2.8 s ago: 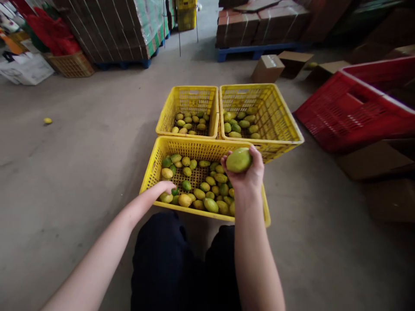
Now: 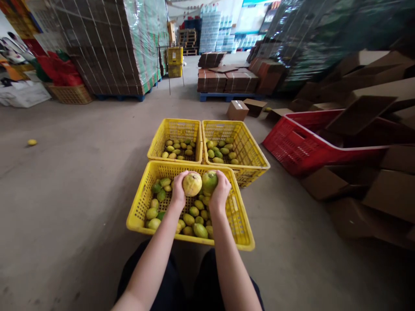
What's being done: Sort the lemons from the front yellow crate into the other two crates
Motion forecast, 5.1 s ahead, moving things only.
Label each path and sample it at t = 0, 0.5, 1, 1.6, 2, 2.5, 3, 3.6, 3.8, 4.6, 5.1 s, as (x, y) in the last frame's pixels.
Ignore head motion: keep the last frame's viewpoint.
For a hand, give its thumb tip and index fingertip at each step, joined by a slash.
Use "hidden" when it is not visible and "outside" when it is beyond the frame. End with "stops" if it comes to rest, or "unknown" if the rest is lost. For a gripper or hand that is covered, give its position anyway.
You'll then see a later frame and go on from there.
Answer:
yellow-green lemon: (209, 181) (204, 181) (206, 177) (202, 180) (201, 182) (208, 181) (206, 179) (200, 178) (201, 177) hidden hidden
large pale yellow lemon: (192, 183) (189, 182) (185, 174) (182, 176) (180, 176) (184, 180) (181, 172) (174, 172) (174, 171) (187, 177) (183, 177)
left hand: (187, 171)/(193, 175) (183, 170)/(184, 174) (178, 165)/(186, 167) (173, 171)/(184, 169) (172, 171)/(183, 170) (176, 163)/(187, 166) (173, 162)/(184, 162) (168, 167)/(175, 161) (164, 162)/(174, 161) (180, 169)/(187, 161) (180, 168)/(183, 163)
right hand: (218, 171)/(212, 176) (211, 171)/(205, 174) (210, 167)/(207, 170) (206, 175)/(198, 174) (207, 177)/(199, 175) (214, 168)/(205, 168) (213, 169)/(204, 170) (207, 172)/(201, 171) (208, 170)/(200, 170) (186, 175)/(191, 165) (178, 182)/(183, 165)

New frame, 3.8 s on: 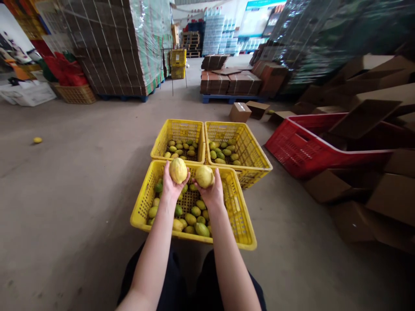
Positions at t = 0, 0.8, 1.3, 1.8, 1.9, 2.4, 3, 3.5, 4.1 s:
yellow-green lemon: (204, 176) hidden hidden (175, 163) (176, 165) (182, 164) (185, 167) (184, 170) (182, 172)
large pale yellow lemon: (178, 170) (191, 176) (187, 176) (221, 170) (221, 171) (205, 170) (211, 171) (209, 173) (210, 176)
left hand: (169, 161)/(178, 160) (185, 168)/(191, 160) (184, 167)/(187, 163) (185, 165)/(172, 157) (185, 169)/(174, 158) (180, 164)/(179, 159) (178, 162)/(187, 163) (176, 165)/(188, 162) (176, 166)/(183, 160)
right hand: (212, 169)/(204, 169) (190, 173)/(195, 165) (183, 181)/(187, 164) (211, 171)/(226, 167) (211, 170)/(226, 167) (207, 167)/(209, 166) (217, 164)/(211, 165) (219, 166)/(210, 168) (218, 168)/(207, 165)

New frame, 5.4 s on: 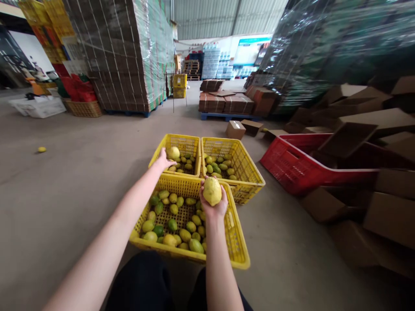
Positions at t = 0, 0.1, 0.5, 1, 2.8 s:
yellow-green lemon: (172, 145) (171, 141) (166, 161) stops
large pale yellow lemon: (212, 191) (211, 191) (196, 194) (204, 213) hidden
right hand: (219, 185)/(215, 177) (217, 185)/(213, 177) (200, 186)/(197, 180) (206, 203)/(202, 202) unknown

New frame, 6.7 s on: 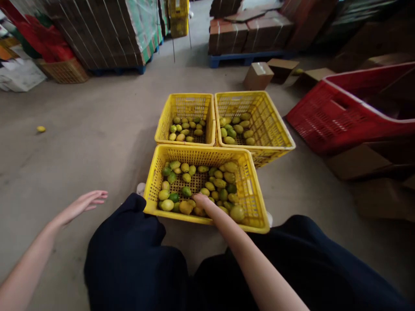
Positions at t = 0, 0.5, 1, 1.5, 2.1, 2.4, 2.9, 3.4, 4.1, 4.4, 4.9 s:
oblong yellow lemon: hidden hidden (212, 175) (254, 186) (241, 176) (230, 170) (220, 169) (218, 164) (216, 168) (219, 167) (220, 166)
green striped lemon: (174, 197) (174, 197) (174, 197) (180, 182) (188, 157) (193, 162) (195, 166) (193, 163) (185, 159) (184, 161) (182, 156)
left hand: (104, 192)/(107, 195) (120, 185)/(119, 190) (173, 186)/(172, 187) unknown
right hand: (188, 201)/(189, 198) (192, 206)/(188, 206) (206, 184)/(213, 173) (245, 191)/(248, 179) (235, 188)/(241, 170) (231, 172)/(229, 161) (213, 176)/(220, 160) (212, 172)/(221, 157) (218, 158)/(218, 163) (222, 154)/(213, 168) (215, 168)/(228, 161)

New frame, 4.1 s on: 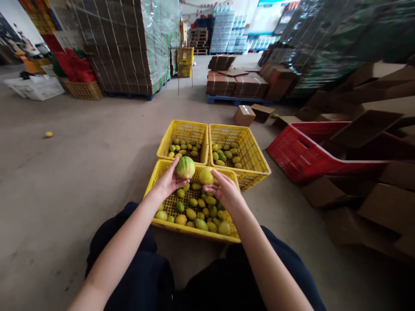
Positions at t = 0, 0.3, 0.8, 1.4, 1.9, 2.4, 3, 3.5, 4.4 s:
oblong yellow lemon: (207, 176) (209, 177) (210, 175) (209, 174) (208, 174) (204, 174) (198, 171) (193, 168) (195, 170)
green striped lemon: (185, 168) (184, 170) (184, 165) (188, 164) (183, 165) (186, 176) (195, 179) (213, 173) (213, 171)
left hand: (179, 156)/(189, 168) (175, 160)/(191, 172) (189, 164)/(181, 163) (192, 166)/(184, 158) (175, 160)/(188, 158) (181, 162)/(192, 169) (198, 171)/(199, 174) (194, 167)/(192, 158) (199, 176)/(191, 164)
right hand: (209, 169)/(209, 173) (212, 167)/(205, 177) (206, 175)/(216, 173) (207, 175)/(215, 171) (212, 171)/(209, 170) (201, 174)/(208, 171) (188, 186)/(197, 174) (209, 175)/(215, 166) (207, 177)/(218, 163)

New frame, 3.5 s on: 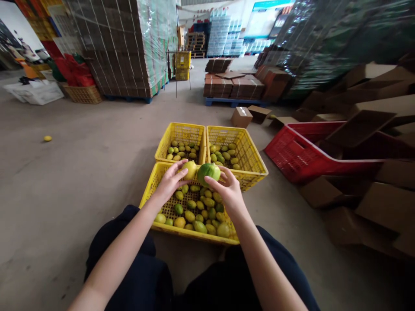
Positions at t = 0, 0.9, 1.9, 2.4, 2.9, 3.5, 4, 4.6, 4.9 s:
oblong yellow lemon: (189, 170) (191, 173) (187, 189) hidden hidden hidden hidden hidden hidden
green striped lemon: (209, 175) (210, 173) (225, 171) (222, 179) (209, 209) (216, 172) (222, 146) stops
dark green lemon: (162, 187) (162, 187) (162, 187) (162, 187) (162, 187) (162, 187) (162, 187) (186, 196) (206, 203)
left hand: (190, 170)/(188, 161) (195, 178)/(186, 167) (187, 177)/(187, 178) (183, 201)/(180, 207) (166, 207)/(163, 201) (163, 214)/(161, 210) (166, 202)/(166, 198) (170, 194)/(165, 190) (209, 198)/(199, 205)
right hand: (204, 177)/(211, 168) (202, 179)/(214, 165) (234, 164)/(228, 167) (227, 175)/(224, 177) (207, 198)/(208, 202) (246, 182)/(244, 181) (242, 194)/(240, 195) (233, 200)/(233, 201) (211, 212)/(214, 193)

